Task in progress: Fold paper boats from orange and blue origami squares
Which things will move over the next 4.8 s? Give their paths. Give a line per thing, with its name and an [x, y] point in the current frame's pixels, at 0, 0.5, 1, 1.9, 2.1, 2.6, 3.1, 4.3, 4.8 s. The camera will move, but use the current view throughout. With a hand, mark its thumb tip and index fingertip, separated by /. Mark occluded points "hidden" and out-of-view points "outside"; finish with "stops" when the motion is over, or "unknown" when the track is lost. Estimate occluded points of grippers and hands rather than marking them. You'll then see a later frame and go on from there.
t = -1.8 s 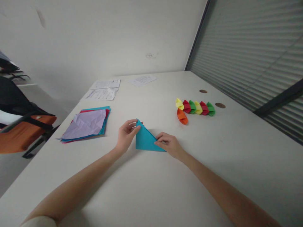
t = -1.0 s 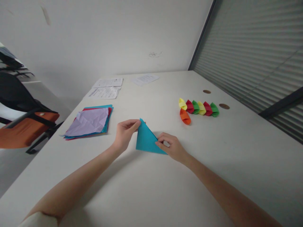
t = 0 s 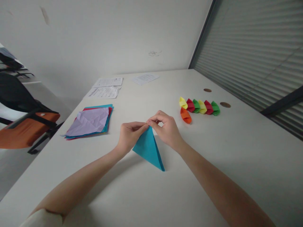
blue origami paper: [149, 148] [150, 146] [147, 145] [164, 118] [156, 135] [152, 141] [152, 142] [150, 141] [156, 131]
left hand: [149, 125]/[149, 126] [149, 125]/[148, 126] [148, 124]/[147, 126] [138, 121]/[139, 121] [149, 129]/[147, 118] [147, 124]/[147, 119] [148, 127]/[151, 122] [148, 127]/[149, 124] [145, 127]/[144, 125]
right hand: [148, 120]/[147, 124] [147, 122]/[147, 123] [148, 118]/[148, 122] [171, 102]/[173, 105] [159, 110]/[160, 113] [151, 117]/[152, 115] [152, 117]/[153, 117] [156, 114]/[157, 116] [168, 105]/[169, 107]

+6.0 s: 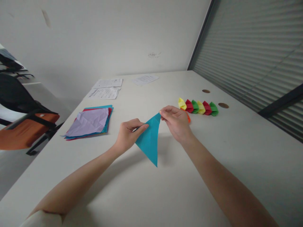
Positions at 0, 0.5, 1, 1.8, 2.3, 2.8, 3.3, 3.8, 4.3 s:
blue origami paper: [150, 139] [151, 140] [151, 133] [149, 130] [147, 134] [154, 111] [146, 114] [145, 117] [151, 117]
left hand: [148, 125]/[149, 130] [149, 126]/[149, 132] [148, 122]/[144, 130] [145, 122]/[144, 126] [147, 127]/[147, 129] [138, 112]/[144, 119] [132, 108]/[134, 117] [129, 111]/[129, 124] [129, 111]/[129, 110]
right hand: [159, 112]/[160, 112] [158, 112]/[159, 112] [158, 112]/[160, 117] [166, 107]/[164, 107] [152, 123]/[153, 125] [166, 108]/[166, 108] [163, 113]/[161, 115] [162, 117]/[160, 119] [160, 115]/[157, 118]

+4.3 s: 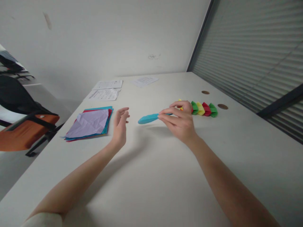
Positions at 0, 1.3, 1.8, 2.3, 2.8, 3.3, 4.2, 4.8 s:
blue origami paper: [151, 118] [142, 128] [145, 136] [147, 136] [151, 139] [175, 117] [166, 126] [154, 138]
left hand: [129, 113]/[130, 112] [136, 117]/[130, 126] [148, 125]/[143, 133] [149, 126]/[142, 134] [154, 129]/[148, 137] [143, 125]/[141, 123] [144, 126]/[144, 127] [149, 133]/[144, 139]
right hand: [161, 117]/[157, 119] [163, 116]/[164, 118] [151, 124]/[151, 125] [153, 124]/[154, 127] [152, 122]/[153, 127] [179, 102]/[180, 104] [167, 112]/[167, 115] [156, 124]/[152, 120]

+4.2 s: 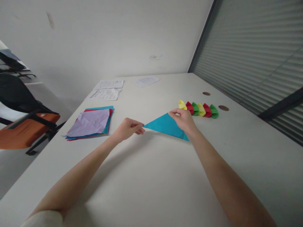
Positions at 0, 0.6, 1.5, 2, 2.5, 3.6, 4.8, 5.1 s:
blue origami paper: [167, 126] [155, 138] [153, 128] [150, 132] [150, 134] [151, 134] [150, 133] [151, 131]
left hand: [145, 126]/[145, 127] [150, 133]/[145, 139] [158, 151]/[160, 140] [155, 146]/[153, 137] [153, 148]/[155, 133] [152, 144]/[156, 139] [148, 147]/[154, 146] [146, 147]/[155, 145]
right hand: [168, 113]/[168, 115] [157, 124]/[153, 120] [156, 133]/[159, 127] [166, 143]/[159, 128] [162, 141]/[154, 139] [157, 132]/[157, 128] [155, 133]/[153, 129] [156, 135]/[155, 128]

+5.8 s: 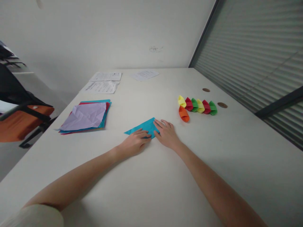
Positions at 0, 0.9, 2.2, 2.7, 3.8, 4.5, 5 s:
left hand: [146, 141]/[152, 142] [143, 139]/[151, 140] [141, 138]/[148, 141] [143, 141]/[154, 139] [142, 141]/[153, 138] [139, 137]/[149, 130] [144, 138]/[152, 138]

